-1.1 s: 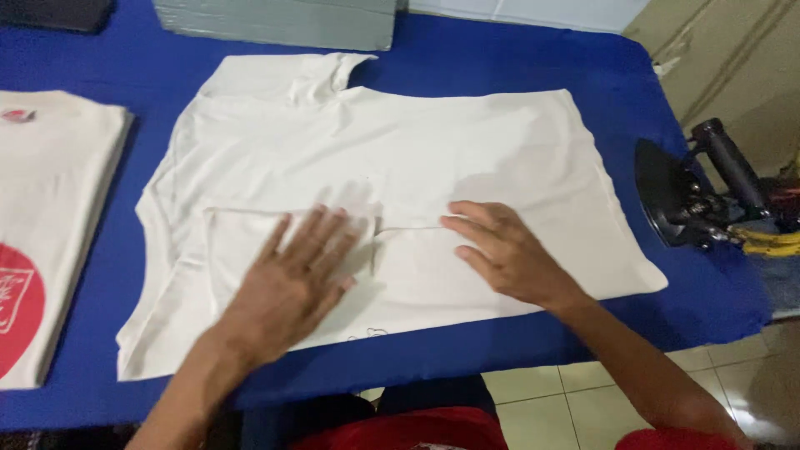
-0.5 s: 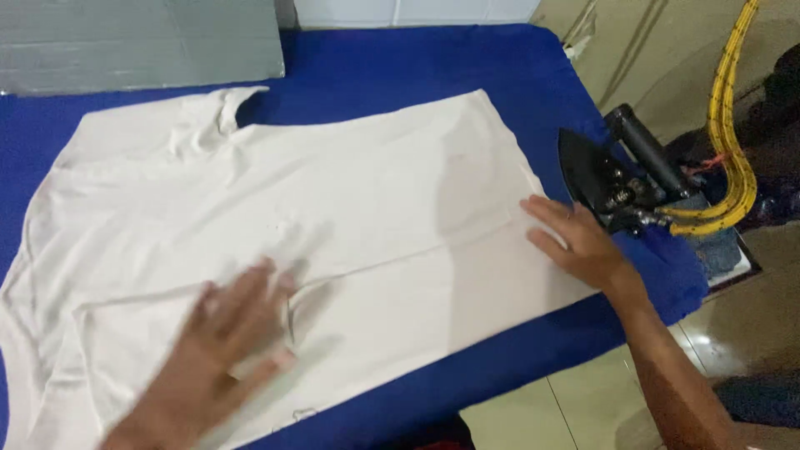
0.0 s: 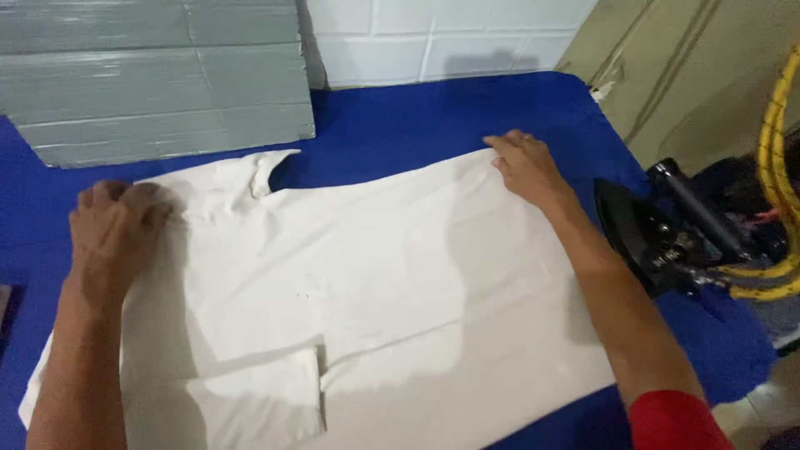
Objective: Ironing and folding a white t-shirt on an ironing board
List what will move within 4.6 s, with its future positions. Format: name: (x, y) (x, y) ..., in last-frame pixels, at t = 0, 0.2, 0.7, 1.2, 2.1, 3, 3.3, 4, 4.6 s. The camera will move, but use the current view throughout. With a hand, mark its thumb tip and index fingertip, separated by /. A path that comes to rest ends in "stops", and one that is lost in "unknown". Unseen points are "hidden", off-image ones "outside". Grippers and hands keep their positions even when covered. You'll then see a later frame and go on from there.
white t-shirt with plain back: (338, 294) (340, 297) (343, 291) (346, 359) (364, 367) (344, 380) (330, 393) (319, 419) (333, 408)
left hand: (158, 207)/(148, 196) (120, 203)/(118, 203) (94, 176)/(80, 177) (45, 414)/(38, 390) (35, 370)/(47, 326) (39, 344)/(53, 324) outside/(21, 338) outside/(152, 401) outside/(107, 428)
right hand: (497, 160)/(488, 140) (495, 159)/(501, 151) (515, 150)/(520, 139) (587, 253)/(581, 247) (526, 250)/(516, 227) (232, 346)/(200, 335) (223, 346)/(212, 332) outside (295, 354)/(289, 302)

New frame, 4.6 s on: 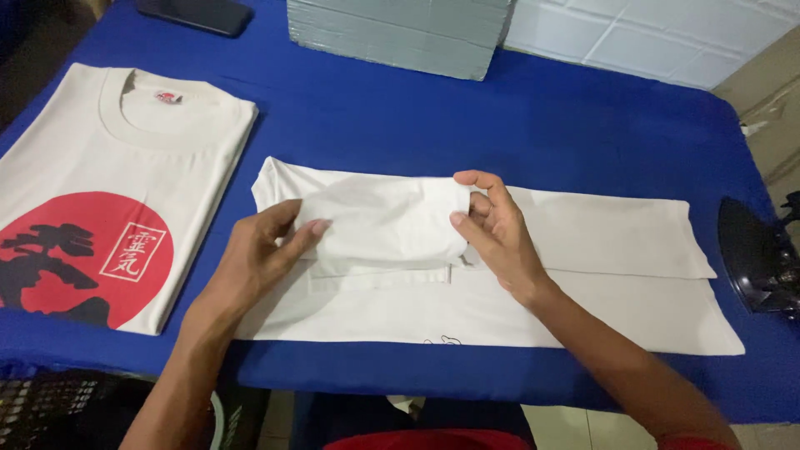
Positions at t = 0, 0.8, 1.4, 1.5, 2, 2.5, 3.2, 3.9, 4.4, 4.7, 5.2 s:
white t-shirt with plain back: (475, 265) (480, 261) (470, 264) (470, 264) (470, 264) (463, 269) (505, 286) (392, 262) (395, 258) (364, 249) (422, 240)
left hand: (315, 228)/(313, 219) (349, 264)/(342, 222) (326, 219)/(317, 176) (327, 216)/(316, 177) (470, 237)/(474, 204) (508, 231)/(502, 196) (412, 136)/(457, 118) (282, 219)/(260, 177) (309, 198)/(315, 161) (461, 191)/(469, 172) (472, 137)/(473, 122)
right hand: (457, 218)/(462, 181) (434, 279)/(412, 241) (670, 277)/(683, 247) (671, 275)/(680, 247) (639, 225)/(645, 194) (677, 258)/(699, 263) (612, 143)/(568, 100) (513, 230)/(504, 212) (479, 294)/(470, 240) (452, 324)/(438, 276) (507, 293)/(506, 262)

